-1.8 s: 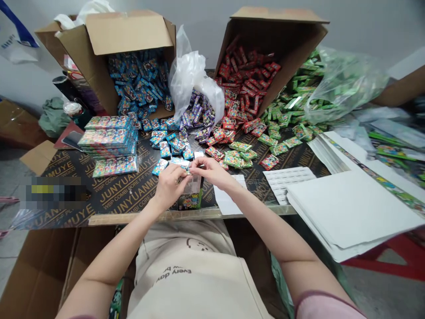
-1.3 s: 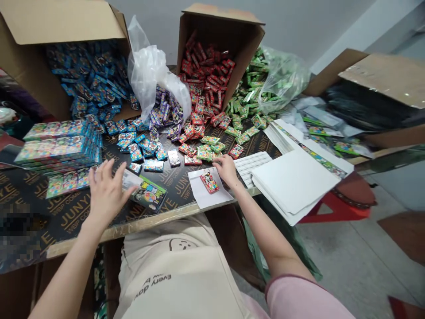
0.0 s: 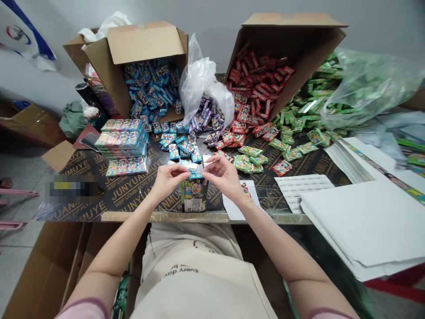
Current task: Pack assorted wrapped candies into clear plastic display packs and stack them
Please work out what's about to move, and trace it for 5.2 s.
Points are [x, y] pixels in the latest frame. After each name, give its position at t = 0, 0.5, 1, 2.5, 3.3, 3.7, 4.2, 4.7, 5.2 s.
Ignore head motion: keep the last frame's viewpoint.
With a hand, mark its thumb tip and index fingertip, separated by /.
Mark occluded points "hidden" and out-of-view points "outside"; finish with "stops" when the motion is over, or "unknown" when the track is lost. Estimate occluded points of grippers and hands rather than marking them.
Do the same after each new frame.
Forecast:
filled clear display pack: [193, 192] [197, 194] [194, 193] [126, 164] [129, 167] [129, 167] hidden hidden hidden
left hand: [191, 174]/[191, 175] [190, 184]/[198, 181] [193, 179]/[194, 180] [148, 169]/[142, 160] [160, 177]/[154, 165] [202, 201]/[207, 188] [238, 181]/[251, 170] [341, 190]/[343, 185] [314, 176]/[317, 173]
right hand: [201, 173]/[208, 164] [213, 181]/[208, 177] [193, 176]/[198, 178] [228, 179]/[227, 176] [280, 186]/[294, 181] [305, 183]/[310, 180] [398, 184]/[407, 183] [417, 160]/[421, 166] [377, 133]/[400, 144]

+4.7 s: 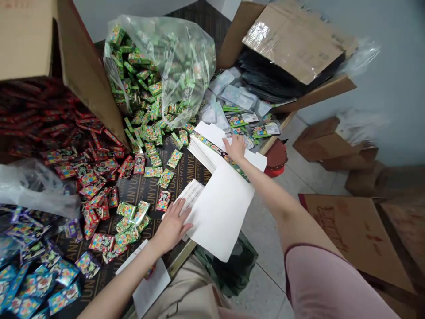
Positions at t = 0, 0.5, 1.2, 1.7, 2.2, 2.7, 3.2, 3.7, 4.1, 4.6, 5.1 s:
empty clear plastic sleeve: hidden [208, 107] [238, 83] [196, 151] [160, 215] [140, 189] [148, 178] stops
small bunch of clear sleeves: hidden hidden hidden hidden [179, 164] [180, 164] [166, 165] hidden hidden hidden hidden
bunch of printed plastic sleeves: hidden hidden hidden [245, 114] [245, 114] [226, 116] [216, 138] [176, 167] [173, 165] [172, 166] [171, 169]
left hand: [189, 223]/[191, 210] [172, 220]/[175, 207] [162, 223]/[167, 211] [160, 181]/[172, 183] [157, 197]/[153, 192] [145, 170]/[137, 157] [174, 166]/[174, 166] [195, 165]/[192, 154] stops
right hand: [224, 139]/[228, 137] [207, 109]/[221, 110] [256, 82]/[254, 84] [192, 161]/[184, 157] [195, 163]/[186, 142] [230, 128]/[231, 121] [214, 151]/[213, 144] [229, 106]/[234, 102] [233, 94]/[241, 90] [220, 115]/[219, 96] [236, 91]/[239, 88]

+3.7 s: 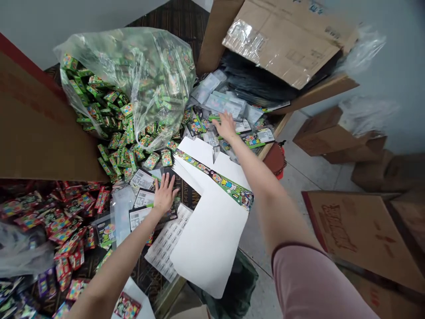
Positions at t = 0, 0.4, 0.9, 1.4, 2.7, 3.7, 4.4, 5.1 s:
bunch of printed plastic sleeves: [151, 202] [152, 195] [152, 194] [153, 197] [164, 188] stops
stack of clear plastic sleeves: [226, 105] [225, 103] [222, 104] [225, 99] [102, 241] [95, 254] stops
left hand: [179, 189]/[176, 176] [181, 190]/[177, 174] [182, 190]/[178, 174] [182, 190]/[178, 174] outside outside outside unknown
right hand: [212, 119]/[218, 113] [217, 102]/[226, 96] [206, 126]/[202, 106] [219, 100]/[223, 95] [108, 261]/[94, 256] outside outside outside

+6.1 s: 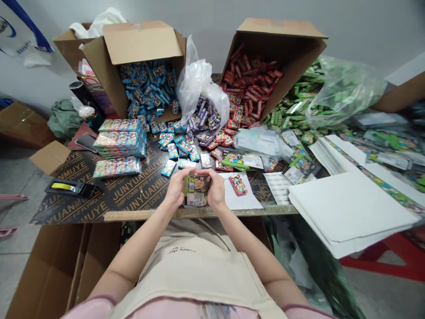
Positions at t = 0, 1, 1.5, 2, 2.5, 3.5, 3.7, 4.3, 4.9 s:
clear display pack with green header: [196, 190] [202, 193] [201, 195] [150, 194] [147, 196] [155, 193] [157, 193] [163, 192] [159, 194]
blue wrapped candy: [169, 167] [169, 167] [169, 167] [169, 167] [186, 182] [196, 187] [191, 186] [186, 188] hidden
left hand: [191, 169]/[195, 169] [202, 182]/[200, 182] [195, 191]/[200, 191] [131, 191]/[126, 182] [169, 203]/[172, 182] [172, 201]/[173, 178] [175, 202]/[176, 179] [179, 202]/[180, 177] [175, 202]/[177, 182]
right hand: [212, 169]/[200, 173] [212, 181]/[210, 183] [214, 192]/[208, 187] [168, 175]/[170, 159] [185, 177]/[185, 182] [199, 196]/[192, 178] [192, 196]/[190, 177] [188, 197]/[188, 178] [204, 166]/[200, 158]

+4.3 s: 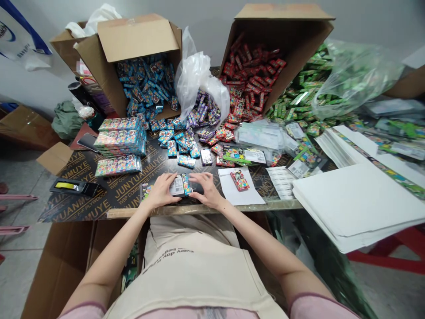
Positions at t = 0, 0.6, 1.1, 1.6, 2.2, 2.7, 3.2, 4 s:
purple wrapped candy: [206, 157] [205, 160] [203, 175] [200, 180] [191, 183] hidden hidden hidden
red wrapped candy: [225, 162] [225, 162] [225, 162] [225, 162] [225, 162] [226, 158] [198, 160] [193, 180]
left hand: [179, 198]/[180, 174] [176, 199]/[177, 179] [176, 199]/[176, 179] [177, 197]/[177, 175] [182, 197]/[183, 170] [182, 195]/[182, 174] [189, 179]/[184, 169] [176, 195]/[174, 168]
right hand: [188, 194]/[187, 174] [205, 162]/[200, 154] [198, 168]/[202, 174] [200, 189]/[198, 167] [190, 196]/[193, 168] [221, 158]/[217, 157] [203, 154]/[201, 148] [193, 190]/[192, 170]

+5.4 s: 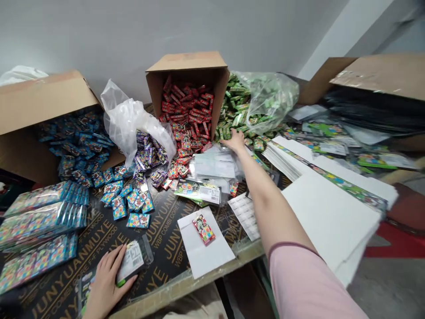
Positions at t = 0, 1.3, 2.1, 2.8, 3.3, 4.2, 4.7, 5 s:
clear display pack with green header: [114, 272] [111, 274] [79, 309] [80, 306] [108, 280] [115, 292] [114, 308] [119, 305]
green wrapped candy: hidden hidden [124, 282] [117, 303] [142, 255] hidden hidden hidden
handful of green wrapped candies: [234, 137] [227, 173] [224, 179] stops
left hand: [130, 271]/[126, 246] [131, 272]/[126, 246] [122, 298]/[122, 272] [116, 301]/[120, 255] [121, 290]/[110, 249] [99, 261]/[119, 251] [114, 274]/[110, 272] [119, 263]/[118, 265]
right hand: [220, 140]/[232, 130] [218, 168]/[219, 166] [132, 288]/[131, 261] outside/[102, 289] [145, 266]/[136, 241] [131, 240]/[139, 224] [130, 262]/[134, 251] [128, 259]/[132, 256]

